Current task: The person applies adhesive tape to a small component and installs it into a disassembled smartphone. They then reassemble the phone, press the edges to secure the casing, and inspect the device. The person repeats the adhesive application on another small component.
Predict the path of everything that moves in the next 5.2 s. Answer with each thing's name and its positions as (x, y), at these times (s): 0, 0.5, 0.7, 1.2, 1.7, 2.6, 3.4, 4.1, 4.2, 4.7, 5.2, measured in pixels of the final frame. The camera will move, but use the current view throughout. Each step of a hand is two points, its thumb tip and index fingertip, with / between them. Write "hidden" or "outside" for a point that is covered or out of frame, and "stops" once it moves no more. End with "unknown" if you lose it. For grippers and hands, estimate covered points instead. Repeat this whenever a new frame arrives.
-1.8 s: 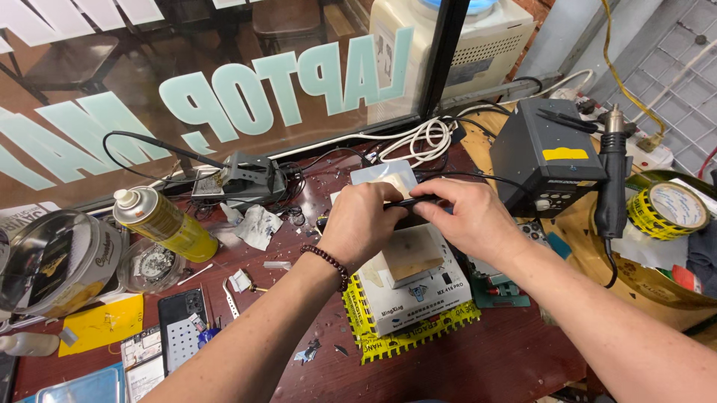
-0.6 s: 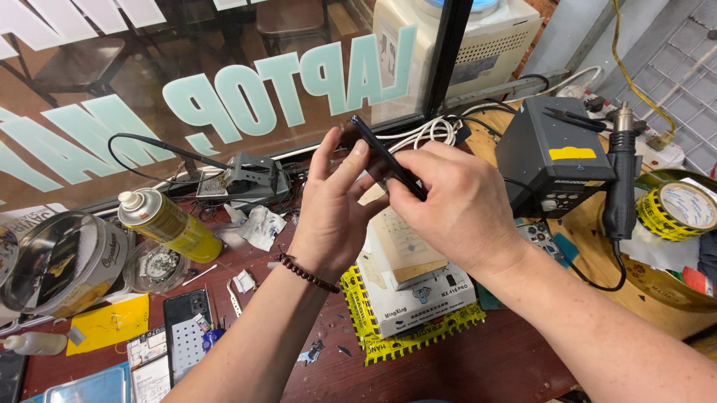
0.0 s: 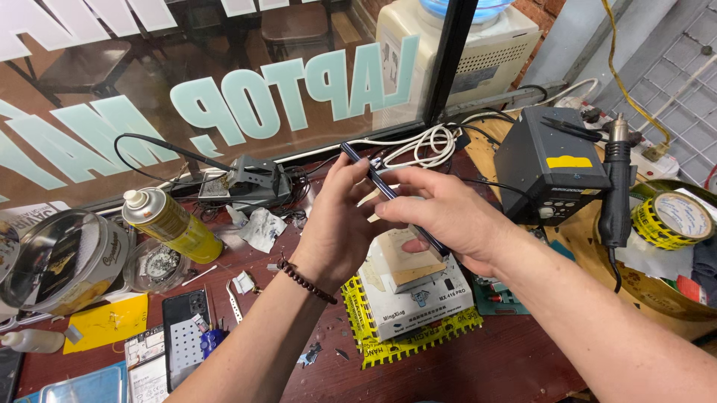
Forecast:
smartphone body with screen: (391, 196) (388, 203) (387, 205) (366, 193) (374, 188) (366, 187) (368, 183) (379, 168) (381, 166) (384, 182) (391, 194)
black phone midframe: (394, 196) (390, 203) (389, 205) (370, 192) (376, 187) (373, 180) (377, 181) (385, 166) (388, 164) (393, 177) (401, 190)
left hand: (355, 161)/(365, 151) (360, 174)/(371, 163) (357, 165)/(367, 165) (334, 153)/(360, 168) (355, 160)/(363, 148) (344, 157)/(365, 170) (336, 145)/(358, 159) (383, 154)/(370, 141) (389, 153)/(375, 138) (397, 182)/(375, 149) (400, 197)/(382, 160)
right hand: (388, 207)/(375, 185) (377, 217)/(368, 196) (378, 222)/(369, 196) (389, 222)/(377, 194) (395, 215)/(382, 185) (403, 202)/(383, 170) (399, 199)/(391, 185) (410, 203)/(401, 192) (420, 188)/(410, 179) (410, 192)/(407, 186) (411, 190)/(414, 187)

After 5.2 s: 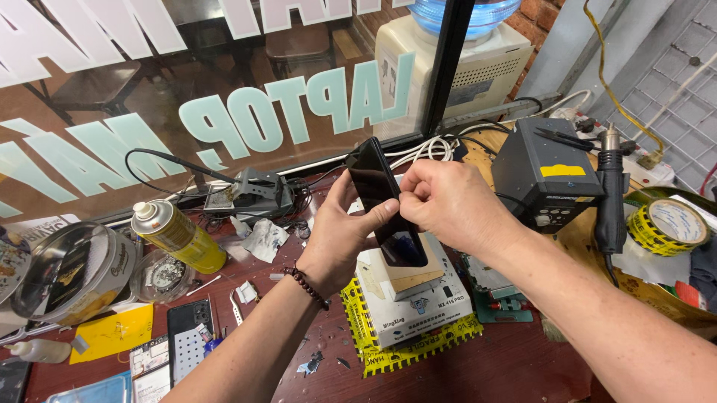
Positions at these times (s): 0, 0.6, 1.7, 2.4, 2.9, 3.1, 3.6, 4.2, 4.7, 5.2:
smartphone body with screen: (387, 203) (384, 209) (409, 206) (402, 214) (383, 185) (385, 198) (380, 205) (378, 210) (383, 211) (386, 196)
black phone midframe: (395, 199) (401, 206) (427, 188) (409, 204) (388, 174) (388, 189) (386, 192) (384, 207) (389, 209) (397, 198)
left hand: (394, 205)/(378, 171) (409, 220)/(385, 169) (397, 246)/(393, 160) (381, 221)/(416, 174) (354, 181)/(334, 140) (363, 162)/(358, 159) (356, 157)/(371, 177) (375, 173)/(360, 161) (380, 172)/(362, 154) (405, 190)/(359, 132)
right hand: (405, 199)/(408, 196) (399, 169)/(390, 141) (425, 175)/(407, 166) (433, 188)/(422, 189) (428, 203)/(417, 184) (418, 223)/(410, 201) (414, 213)/(405, 194) (413, 236)/(414, 230) (389, 193)/(390, 187) (397, 167)/(379, 133)

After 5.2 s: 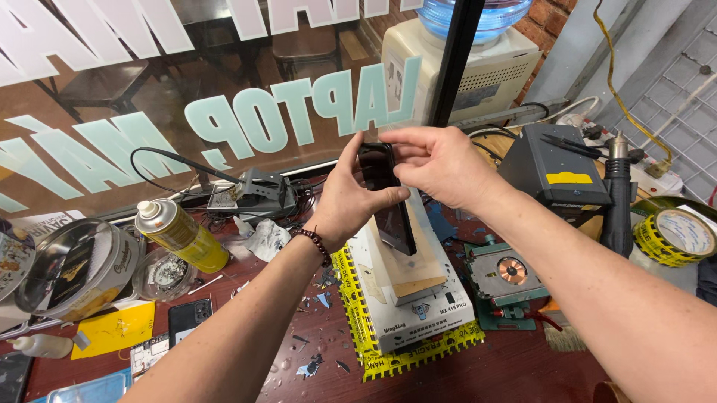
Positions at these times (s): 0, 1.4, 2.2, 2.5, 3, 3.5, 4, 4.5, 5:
smartphone body with screen: (387, 199) (425, 200) (393, 201) (390, 216) (338, 244) (257, 264) (396, 236) stops
black phone midframe: (398, 201) (420, 202) (392, 202) (404, 209) (406, 216) (416, 199) (433, 198) (399, 212) (403, 243)
left hand: (406, 193)/(360, 133) (371, 161)/(394, 170) (378, 188)/(386, 186) (368, 192)/(382, 197) (323, 227)/(348, 225) (257, 260)/(271, 249) (391, 236)/(386, 231) (341, 155)/(364, 171) (381, 183)/(390, 177)
right hand: (398, 169)/(380, 135) (426, 222)/(423, 189) (405, 240)/(405, 219) (411, 228)/(400, 221) (437, 215)/(423, 220) (452, 203)/(437, 209) (476, 204)/(458, 208) (443, 213)/(424, 221) (420, 189)/(408, 190)

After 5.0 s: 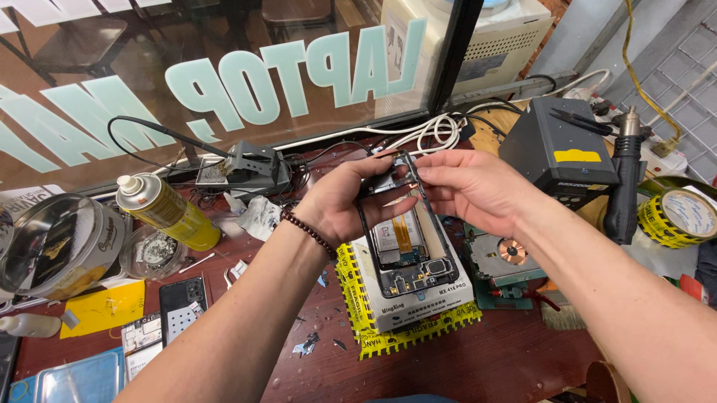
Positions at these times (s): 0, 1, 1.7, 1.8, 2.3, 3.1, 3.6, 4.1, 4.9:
black phone midframe: (407, 226) (416, 240) (414, 242) (414, 236) (405, 235) (391, 220) (393, 225) (389, 217) (389, 217)
tiny dark phone component: hidden hidden hidden hidden hidden hidden (378, 189) (267, 183) (8, 310)
left hand: (385, 161)/(394, 155) (405, 181)/(413, 179) (406, 184)/(414, 182) (403, 178)/(410, 178) (396, 179)/(396, 170) (356, 190)/(352, 185) (377, 189)/(376, 187) (261, 186)/(259, 183) outside
right hand: (427, 169)/(414, 170) (429, 181)/(421, 180) (429, 179)/(422, 180) (425, 176)/(419, 172) (412, 190)/(414, 177) (430, 209)/(427, 197) (422, 191)/(424, 175) (339, 191)/(339, 197) (202, 280)/(211, 277)

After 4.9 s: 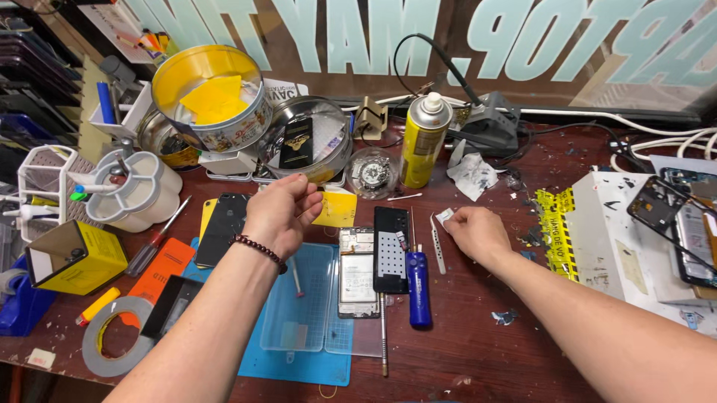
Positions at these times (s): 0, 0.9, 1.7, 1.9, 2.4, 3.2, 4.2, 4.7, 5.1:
tiny dark phone component: (311, 184) hidden (266, 194) (274, 184) (473, 157) outside outside outside outside
small gray razor blade: (298, 209) (298, 209) (295, 196) (304, 185) (473, 135) (716, 163) (695, 152) (701, 146) (691, 151)
left hand: (302, 179)/(304, 175) (286, 201)/(284, 199) (262, 196)/(266, 196) (269, 189)/(274, 184) (455, 162)/(469, 156) outside outside outside outside
right hand: (450, 221)/(453, 221) (360, 212)/(364, 211) (291, 199)/(300, 191) (300, 188)/(306, 183) (499, 137)/(485, 128) outside outside outside outside

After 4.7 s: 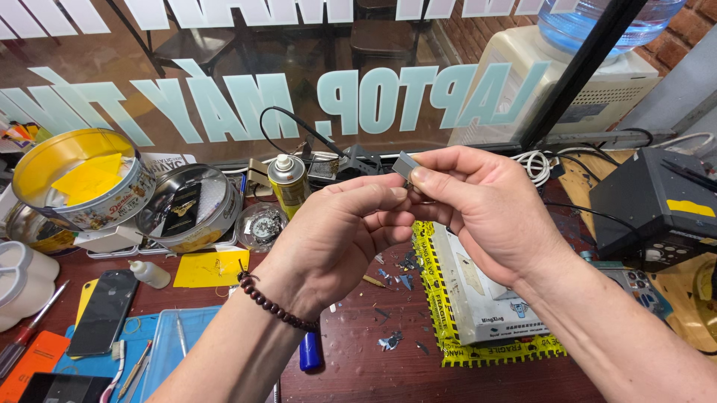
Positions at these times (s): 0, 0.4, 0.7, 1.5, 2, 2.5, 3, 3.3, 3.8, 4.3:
small gray razor blade: (407, 167) (402, 172) (401, 174) (415, 171) (420, 161) (416, 164) (415, 167) (414, 161) (414, 168) (422, 188)
left hand: (394, 192)/(405, 187) (392, 194)/(402, 191) (395, 197)/(402, 194) (397, 188)/(408, 178) (395, 187)/(406, 176) (396, 186)/(407, 175) (399, 186)/(412, 176) (395, 184)/(408, 172) (396, 189)/(406, 177) (404, 201)/(415, 188)
right hand: (427, 173)/(410, 167) (423, 178)/(409, 168) (421, 182)/(406, 174) (431, 173)/(414, 166) (428, 167)/(417, 148) (428, 170)/(417, 164) (424, 171)/(415, 166) (425, 164)/(418, 159) (422, 172)/(414, 168) (429, 189)/(417, 183)

